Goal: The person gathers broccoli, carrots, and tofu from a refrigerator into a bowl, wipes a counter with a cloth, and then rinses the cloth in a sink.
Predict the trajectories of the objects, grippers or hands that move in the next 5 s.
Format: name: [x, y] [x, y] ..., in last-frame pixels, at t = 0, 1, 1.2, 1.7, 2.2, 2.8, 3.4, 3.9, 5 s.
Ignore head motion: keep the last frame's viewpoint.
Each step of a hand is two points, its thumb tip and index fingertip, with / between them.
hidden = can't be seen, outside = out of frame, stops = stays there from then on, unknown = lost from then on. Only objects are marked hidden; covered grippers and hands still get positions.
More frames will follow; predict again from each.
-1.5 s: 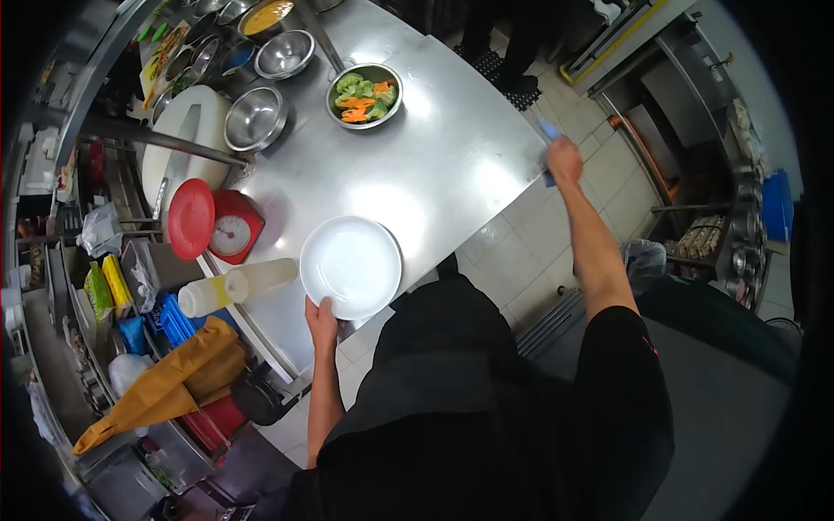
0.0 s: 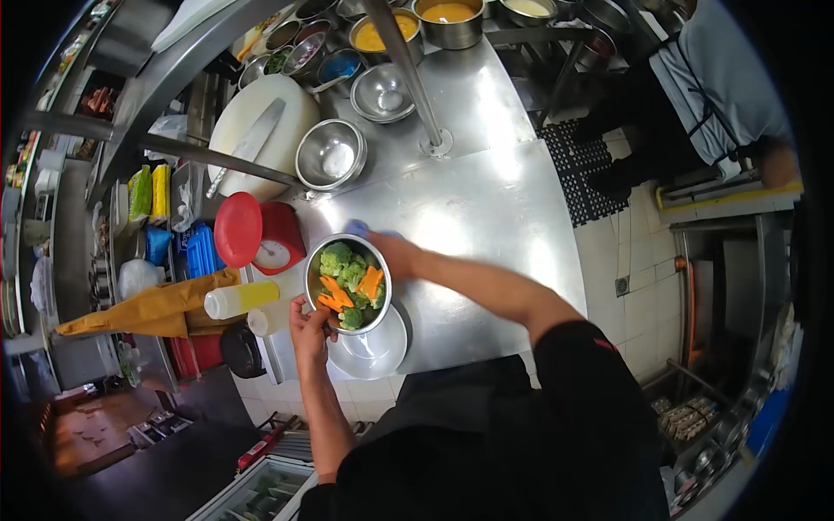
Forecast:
white plate: [369, 344] [369, 344] [369, 344] [369, 344] [369, 344] [369, 344] [356, 356] [425, 355] hidden
blue cleaning cloth: [357, 229] [348, 131] [347, 116] [464, 137] [512, 114] [523, 291] [329, 271] [587, 321] [693, 455]
steel bowl of broccoli and carrots: [348, 284] [420, 269] [420, 269] [420, 269] [419, 267] [464, 171] [464, 171] [464, 171] hidden
empty steel bowl: [331, 155] [320, 161] [314, 169] [336, 159] [337, 158] [337, 158] [337, 158] [337, 158] hidden
left hand: [325, 304]/[312, 291] [311, 186]/[305, 184] [308, 195]/[302, 193] [340, 179]/[338, 183] [379, 258]/[376, 252] [377, 223]/[373, 214] [337, 376]/[336, 367] [391, 371]/[393, 358] [672, 336]/[671, 327]
right hand: [373, 262]/[366, 254] [344, 162]/[330, 148] [341, 137]/[342, 117] [473, 146]/[460, 129] [511, 127]/[526, 110] [514, 318]/[527, 295] [347, 286]/[336, 276] [575, 339]/[583, 326] [696, 443]/[699, 452]

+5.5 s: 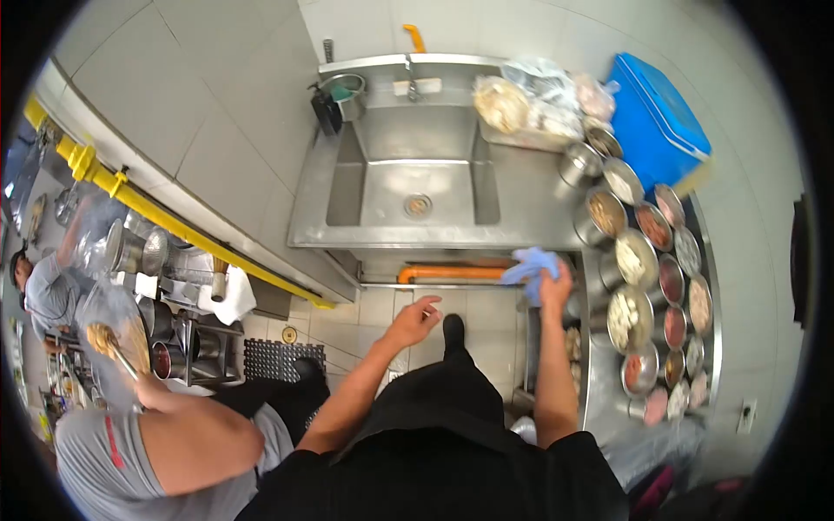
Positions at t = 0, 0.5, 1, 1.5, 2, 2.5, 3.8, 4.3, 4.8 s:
blue cleaning cloth: [532, 270] [411, 159] [340, 88] [351, 97] [381, 81] [404, 130] [403, 98] [397, 112] [420, 111]
left hand: [436, 313]/[435, 299] [392, 172]/[389, 176] [354, 92]/[349, 88] [351, 97]/[349, 96] [365, 66]/[368, 69] [399, 127]/[411, 129] [407, 93]/[411, 94] [409, 118]/[403, 119] [414, 91]/[420, 99]
right hand: [544, 266]/[556, 254] [417, 156]/[421, 147] [423, 72]/[416, 74] [398, 114]/[397, 117] [397, 78]/[393, 87] [387, 122]/[391, 123] [411, 94]/[402, 96] [408, 84]/[413, 88] [428, 115]/[430, 119]

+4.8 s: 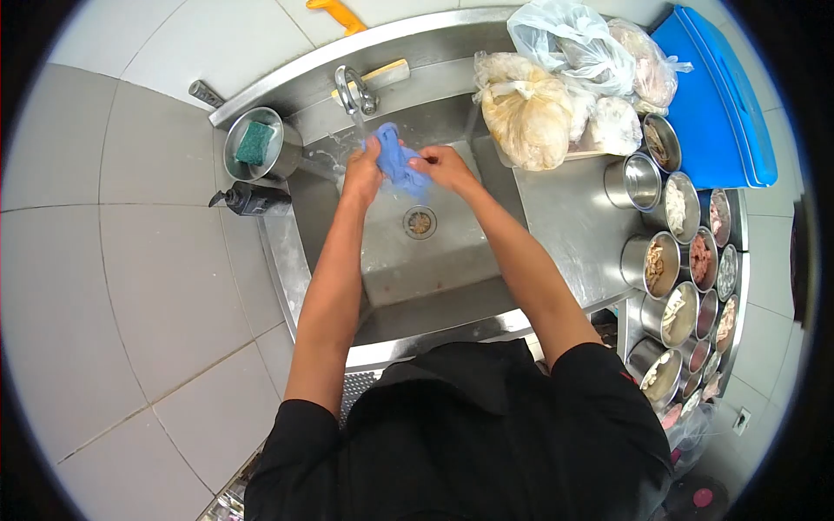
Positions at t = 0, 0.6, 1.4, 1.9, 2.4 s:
blue cleaning cloth: [397, 159] [378, 151] [383, 167] [399, 153] [375, 149]
left hand: [377, 133]/[391, 136] [359, 138]/[354, 129] [383, 120]/[382, 114] [355, 140]/[388, 146] [352, 134]/[370, 120]
right hand: [412, 161]/[415, 159] [384, 150]/[389, 140] [386, 165]/[384, 130] [359, 180]/[360, 168] [412, 119]/[383, 112]

